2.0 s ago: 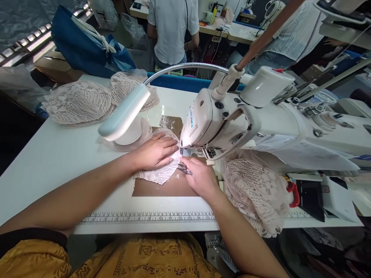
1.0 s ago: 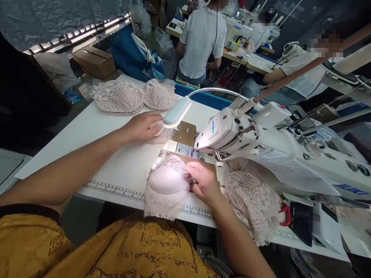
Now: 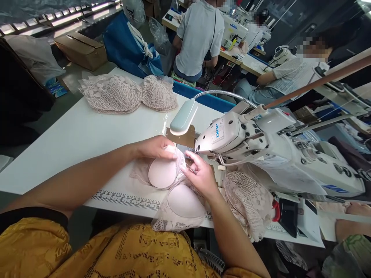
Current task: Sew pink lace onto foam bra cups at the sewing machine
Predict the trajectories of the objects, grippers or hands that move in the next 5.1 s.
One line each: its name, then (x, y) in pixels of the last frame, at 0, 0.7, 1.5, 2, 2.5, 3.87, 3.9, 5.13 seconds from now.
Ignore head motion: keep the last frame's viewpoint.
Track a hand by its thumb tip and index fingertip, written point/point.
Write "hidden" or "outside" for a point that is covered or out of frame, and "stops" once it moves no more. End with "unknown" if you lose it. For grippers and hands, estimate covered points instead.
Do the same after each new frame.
pink lace-covered foam bra cup: (182, 206) (182, 206) (182, 206) (182, 206) (182, 206) (180, 204) (181, 203) (142, 121)
pink lace-covered foam bra cup: (161, 171) (161, 175) (157, 173) (156, 177) (155, 178) (159, 171) (160, 171) (123, 126)
black metal thread snips: (190, 164) (189, 164) hidden hidden hidden hidden hidden (159, 110)
left hand: (178, 158)/(171, 158) (176, 157)/(172, 158) (179, 158)/(181, 159) (182, 162)/(176, 166) (180, 164)/(174, 167) (162, 146)/(164, 147) (160, 152)/(163, 149) (100, 111)/(103, 113)
right hand: (183, 167)/(183, 154) (180, 163)/(175, 160) (186, 161)/(180, 153) (180, 163)/(179, 160) (179, 161)/(178, 161) (196, 207)/(200, 212) (196, 204)/(200, 207) (152, 109)/(150, 109)

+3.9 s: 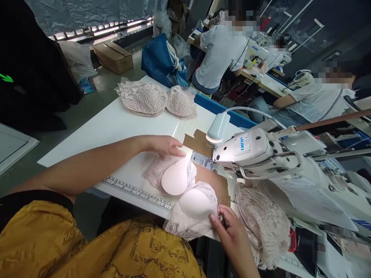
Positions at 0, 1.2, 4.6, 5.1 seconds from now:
pink lace-covered foam bra cup: (194, 209) (170, 124) hidden hidden
pink lace-covered foam bra cup: (173, 174) (144, 120) hidden hidden
black metal thread snips: hidden (189, 115) hidden (289, 235)
loose bundle of pink lace pieces: (264, 224) (264, 224) (303, 236) (267, 229)
left hand: (183, 155)/(182, 153) (142, 112)/(142, 113) (274, 205)/(265, 210) (270, 237)/(253, 240)
right hand: (211, 212)/(213, 217) (184, 116)/(181, 115) (354, 271)/(316, 254) (278, 228)/(265, 223)

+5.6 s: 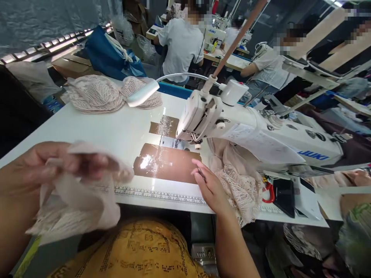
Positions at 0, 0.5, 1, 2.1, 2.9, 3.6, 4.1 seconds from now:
black metal thread snips: (201, 175) (160, 165) hidden (201, 172) stops
foam bra cup with pink lace: (75, 207) (99, 174) (100, 180) (138, 157) (148, 201) (151, 237) (160, 199)
foam bra cup with pink lace: (96, 160) (124, 143) (133, 149) (76, 132) stops
left hand: (67, 160)/(78, 160) (121, 145)/(130, 138) (126, 161)/(142, 147) (124, 153)/(132, 154) (135, 240)/(149, 195) (117, 246)/(141, 191) (146, 198)/(149, 197)
right hand: (197, 174)/(191, 175) (159, 167)/(152, 165) (128, 150)/(126, 149) (168, 179)/(162, 162) (147, 232)/(147, 229) (145, 232)/(144, 223) (163, 192)/(164, 172)

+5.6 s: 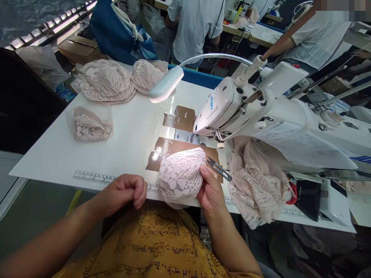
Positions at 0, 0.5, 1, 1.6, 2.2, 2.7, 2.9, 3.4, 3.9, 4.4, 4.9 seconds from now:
foam bra cup with pink lace: (181, 178) (166, 189) (165, 187) (165, 189) (168, 188) (153, 149) (148, 137) (173, 152) (170, 143) (170, 140) (167, 136)
left hand: (145, 195)/(135, 201) (163, 194)/(172, 175) (166, 179)/(171, 173) (176, 170)/(170, 176) (182, 175)/(176, 177) unknown
right hand: (199, 166)/(197, 166) (171, 184)/(172, 186) (174, 173)/(175, 179) (177, 173)/(178, 177) (182, 170)/(184, 176) (202, 161)/(199, 160) (208, 157)/(202, 156) (195, 158)/(188, 156) (197, 153)/(189, 144) (196, 153)/(189, 148) (194, 160)/(198, 160)

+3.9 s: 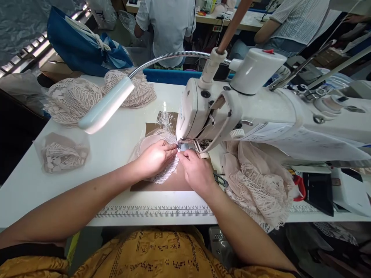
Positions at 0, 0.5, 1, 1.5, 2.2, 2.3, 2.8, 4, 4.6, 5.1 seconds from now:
foam bra cup with pink lace: (157, 155) (156, 152) (151, 148) (126, 151) (126, 151) (126, 151) (126, 151) (90, 158) (86, 156) (86, 156)
foam bra cup with pink lace: (64, 153) (64, 153) (64, 153) (64, 153) (64, 153) (64, 153) (68, 155) (269, 227) (162, 192) (170, 211)
left hand: (176, 156)/(179, 151) (175, 153)/(179, 146) (165, 149)/(169, 141) (169, 196)/(160, 193) (142, 231)/(131, 227) (140, 241)/(132, 230) (46, 144)/(33, 155) (106, 178)/(102, 155) (127, 190)/(138, 188) (138, 210)/(150, 167)
right hand: (186, 161)/(177, 153) (185, 162)/(178, 157) (179, 175)/(184, 174) (161, 203)/(164, 207) (140, 232)/(138, 244) (136, 231)/(134, 242) (145, 226)/(127, 221) (232, 243)/(216, 219) (180, 204)/(185, 210) (169, 208)/(166, 205)

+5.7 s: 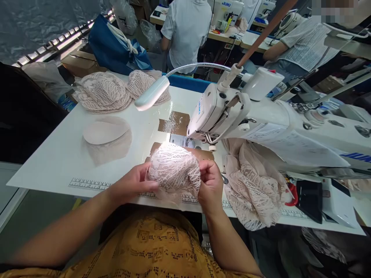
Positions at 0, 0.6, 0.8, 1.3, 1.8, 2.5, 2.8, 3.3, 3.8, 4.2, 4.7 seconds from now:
foam bra cup with pink lace: (174, 171) (165, 164) (166, 166) (167, 178) (168, 182) (159, 188) (159, 189) (159, 193) (164, 194) (163, 194) (161, 146)
left hand: (159, 184)/(168, 170) (158, 175)/(160, 161) (158, 178)/(161, 164) (162, 191)/(173, 175) (135, 194)/(138, 181) (163, 182)/(163, 180) (165, 174)/(160, 180) (169, 178)/(164, 182) (171, 178)/(168, 183) (167, 163)/(162, 170) (175, 148)/(174, 153)
right hand: (188, 172)/(198, 171) (183, 174)/(179, 169) (180, 169)/(178, 160) (174, 176)/(176, 172) (178, 181)/(177, 173) (170, 177)/(170, 181) (180, 178)/(173, 176) (171, 174)/(174, 180) (172, 177)/(174, 179) (180, 172)/(180, 171) (201, 160)/(195, 158)

